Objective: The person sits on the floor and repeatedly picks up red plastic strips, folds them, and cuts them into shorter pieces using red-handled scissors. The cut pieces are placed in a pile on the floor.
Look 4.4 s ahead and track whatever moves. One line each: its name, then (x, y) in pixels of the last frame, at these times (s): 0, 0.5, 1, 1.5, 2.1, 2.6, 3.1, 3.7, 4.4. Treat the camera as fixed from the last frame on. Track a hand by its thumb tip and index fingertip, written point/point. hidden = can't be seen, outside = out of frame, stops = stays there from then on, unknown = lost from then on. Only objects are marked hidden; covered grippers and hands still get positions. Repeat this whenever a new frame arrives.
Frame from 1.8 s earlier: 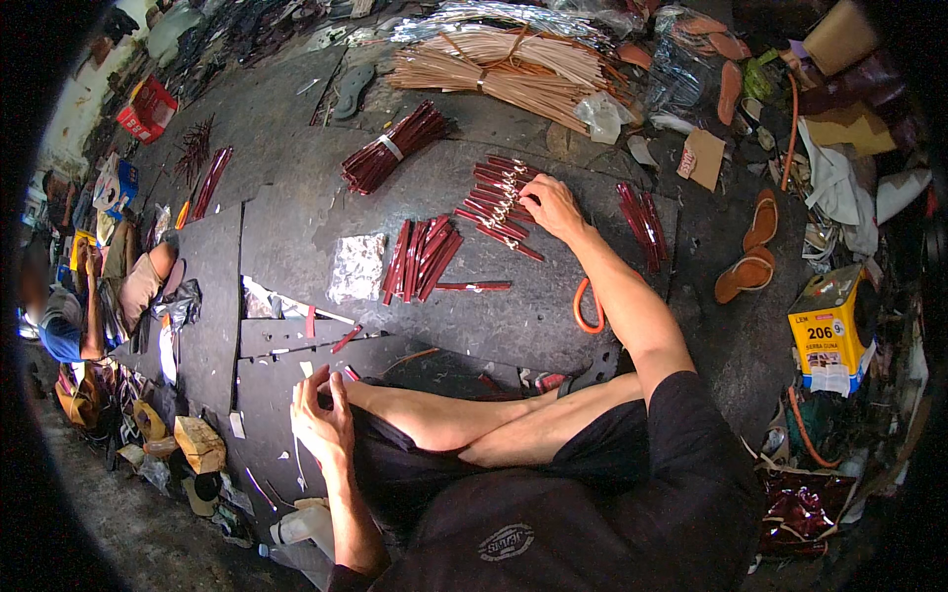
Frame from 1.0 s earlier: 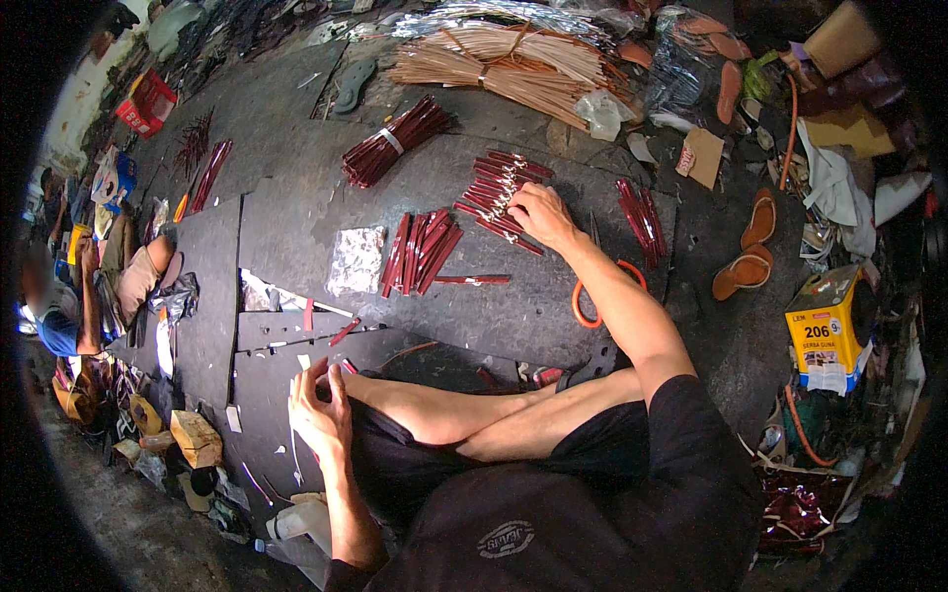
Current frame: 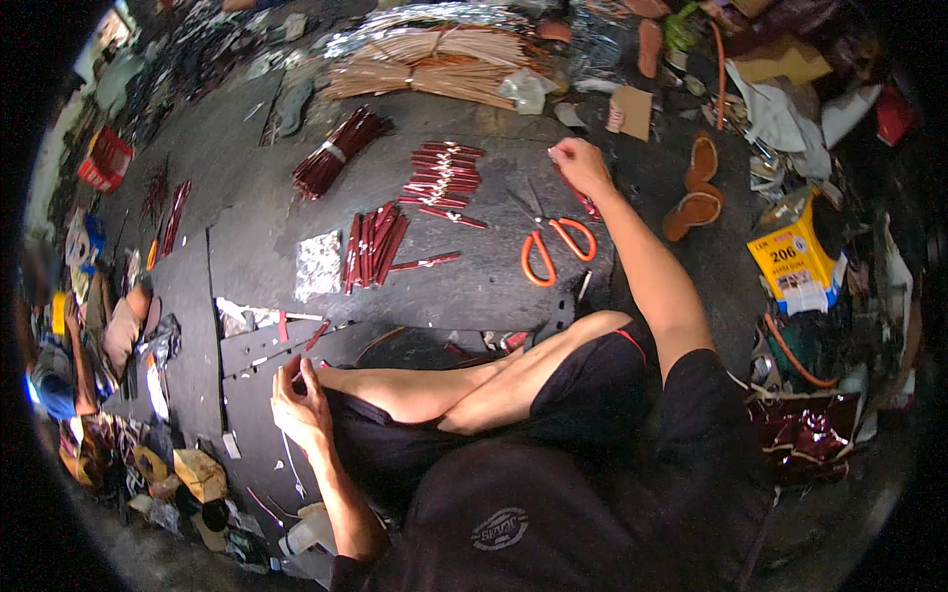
dark red plastic strip: hidden (582, 177) (440, 296) (407, 329) (430, 262) (432, 274) stops
left hand: (303, 362)/(296, 361) (303, 367)/(298, 363) (392, 296)/(396, 282) (366, 317)/(371, 317) (389, 267)/(394, 262) (394, 280)/(398, 283) (435, 310)/(421, 279) (438, 310)/(415, 276) unknown
right hand: (552, 156)/(557, 157) (580, 198)/(585, 192) (480, 303)/(484, 291) (434, 334)/(439, 334) (471, 254)/(466, 247) (462, 265)/(464, 266) (461, 263)/(465, 269) (465, 262)/(470, 262) (470, 272)/(466, 266)

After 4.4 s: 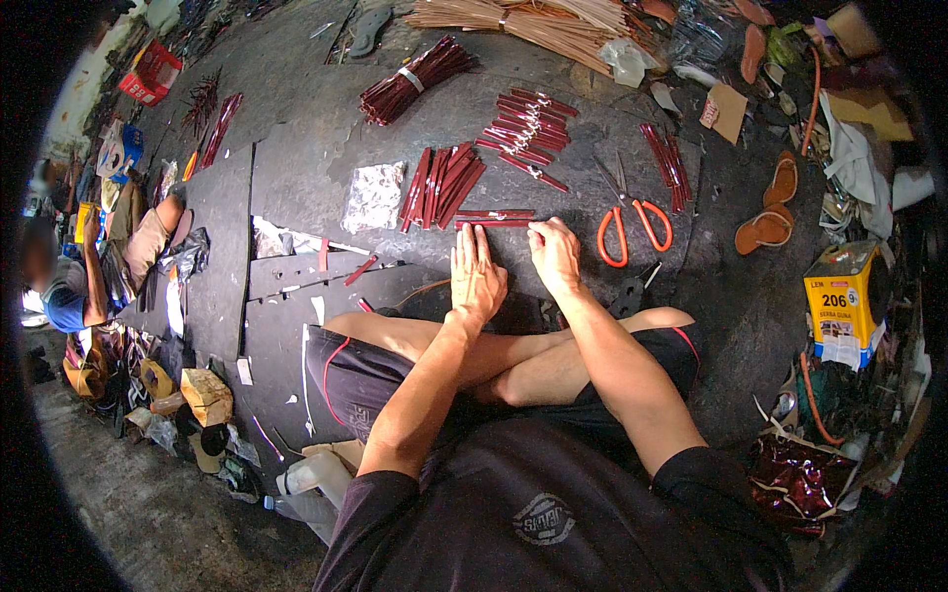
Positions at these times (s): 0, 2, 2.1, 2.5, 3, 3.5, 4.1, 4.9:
red-handled scissors: (627, 209) (556, 257) (547, 265) (535, 265) stops
right hand: (537, 233)/(533, 225) (577, 221)/(548, 273) (572, 226)/(538, 294) (554, 222)/(527, 295) (549, 223)/(527, 294) (547, 223)/(529, 293) stops

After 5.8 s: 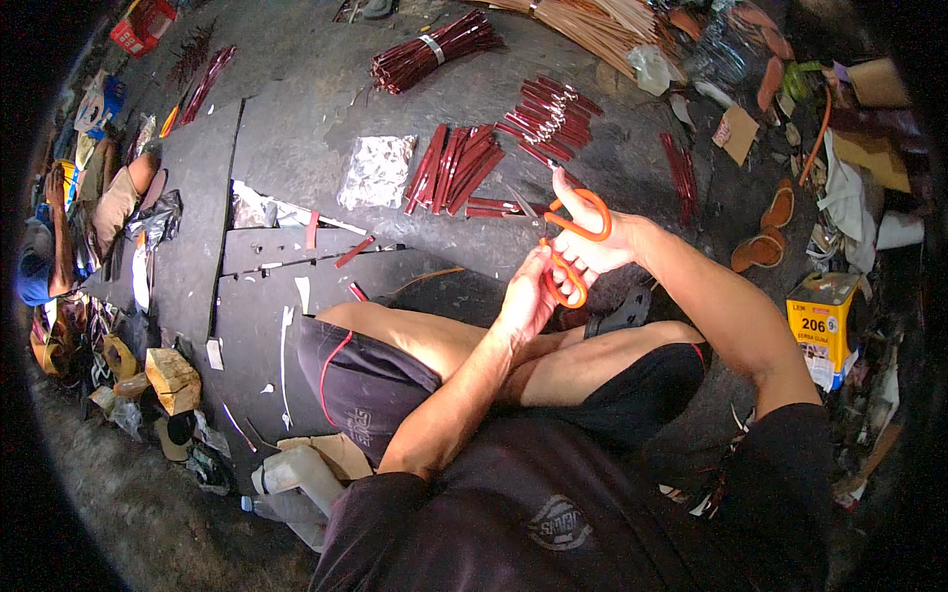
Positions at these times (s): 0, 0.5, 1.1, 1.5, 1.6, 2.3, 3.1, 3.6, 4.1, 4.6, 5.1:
red-handled scissors: (555, 231) (549, 217) (546, 255) (551, 256) (556, 264) (568, 261) (568, 244) (559, 220) (557, 238) (585, 284) (652, 231)
dark red plastic strip: (501, 213) (501, 213) (501, 213) (503, 215) (504, 218) (506, 215) (504, 215) (501, 214) (501, 214) (515, 233) (408, 171)
left hand: (547, 247)/(558, 252) (542, 240)/(551, 240) (490, 225)/(472, 228) (490, 218)/(468, 228) (487, 218)/(467, 228) (492, 216)/(469, 228) (496, 222)/(480, 231) (551, 236)/(570, 238) (546, 245)/(552, 246) (511, 229)/(506, 228) (395, 162)/(391, 160)
right hand: (565, 173)/(551, 275) (543, 166)/(553, 259) (551, 222)/(534, 289) (555, 221)/(540, 287) (565, 229)/(547, 299) (581, 221)/(547, 291) (555, 209)/(572, 280) (543, 167)/(554, 268) (537, 202)/(563, 272) (591, 252)/(572, 319) (634, 248)/(647, 243)

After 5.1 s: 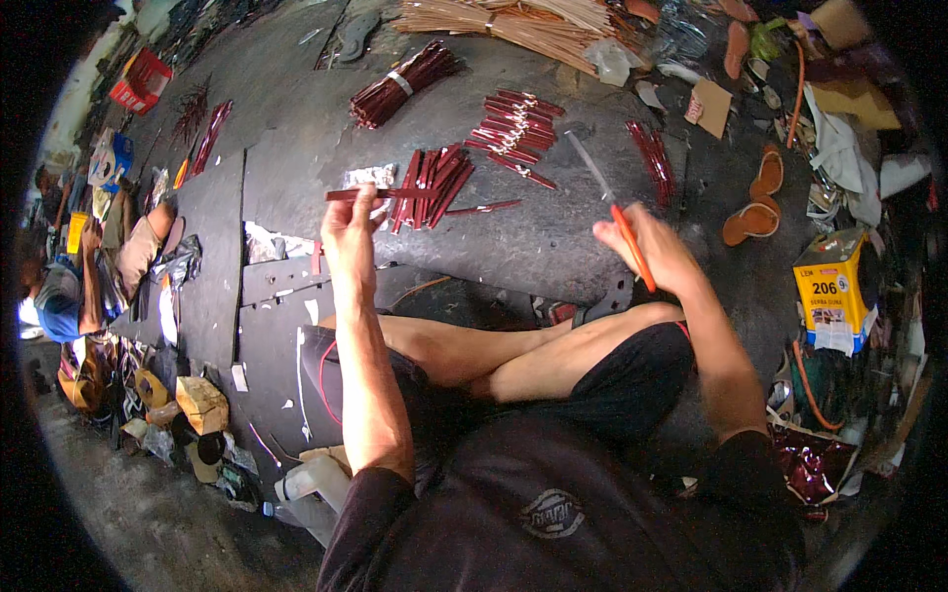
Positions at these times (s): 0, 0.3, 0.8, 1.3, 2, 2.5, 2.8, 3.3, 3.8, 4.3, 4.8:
dark red plastic strip: (381, 194) (295, 241) (299, 240) (303, 240) (452, 268) (468, 312) (469, 315) (481, 315) (473, 314) (477, 275) (463, 254)
small metal buckle: hidden hidden hidden hidden (450, 245) (484, 296) (479, 310) (487, 318) (485, 311) (503, 274) (481, 275)
left hand: (367, 187)/(368, 187) (278, 241)/(286, 241) (283, 244)/(292, 240) (286, 242)/(296, 238) (447, 250)/(463, 252) (472, 292)/(486, 299) (467, 302)/(482, 306) (470, 301)/(486, 307) (469, 298)/(485, 304) (474, 264)/(478, 252) (441, 260)/(450, 247)
right hand: (601, 233)/(621, 229) (616, 203)/(636, 190) (386, 196)/(381, 191) (372, 193)/(376, 191) (477, 261)/(460, 237) (494, 324)/(483, 276) (491, 335)/(482, 297) (507, 329)/(498, 302) (506, 321)/(497, 299) (516, 265)/(515, 259) (506, 275)/(498, 267)

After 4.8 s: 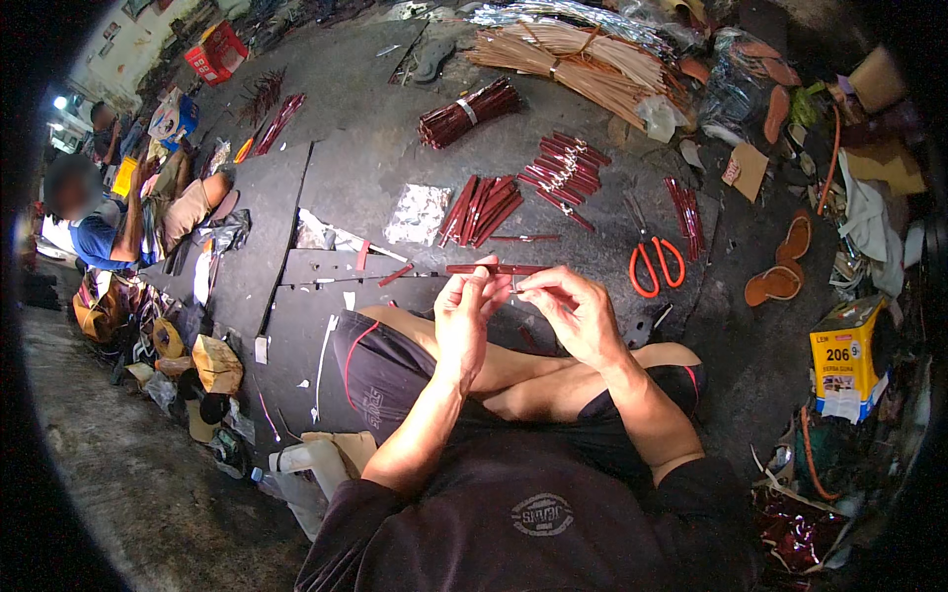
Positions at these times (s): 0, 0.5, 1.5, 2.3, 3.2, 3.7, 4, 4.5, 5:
dark red plastic strip: (501, 269) (507, 273) (511, 274) (520, 278) (527, 272) stops
left hand: (480, 271)/(490, 262) (493, 280)/(504, 266) (514, 295)/(507, 273) (517, 297)/(511, 279) (521, 291)/(512, 266) stops

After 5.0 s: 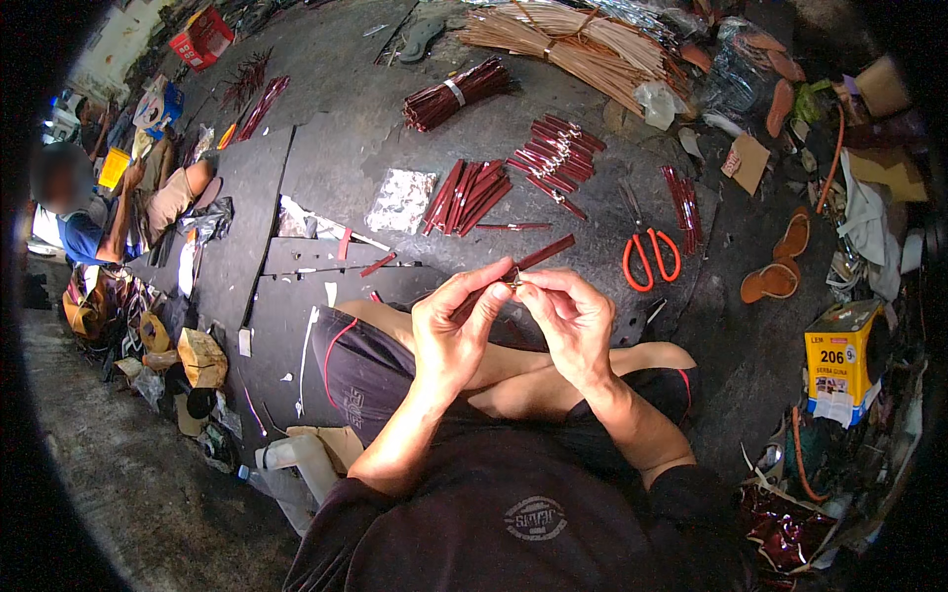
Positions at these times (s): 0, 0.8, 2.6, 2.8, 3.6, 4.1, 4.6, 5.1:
dark red plastic strip: (515, 269) (507, 304) (501, 312) (504, 307) (513, 319) (509, 307) (513, 308) (505, 302)
small metal buckle: (514, 281) (511, 311) (507, 314) (508, 308) (513, 318) (512, 307) stops
left hand: (508, 292)/(505, 261) (501, 319)/(510, 297) (502, 328)/(487, 305) (503, 322)/(494, 298) (499, 330)/(489, 311) (499, 312)/(486, 286) (503, 315)/(501, 300) (499, 305)/(496, 288)
right hand: (529, 295)/(525, 278) (519, 318)/(523, 294) (520, 332)/(528, 314) (525, 324)/(529, 310) (530, 324)/(540, 310) (534, 317)/(536, 301) (532, 324)/(528, 308) (524, 315)/(522, 313)

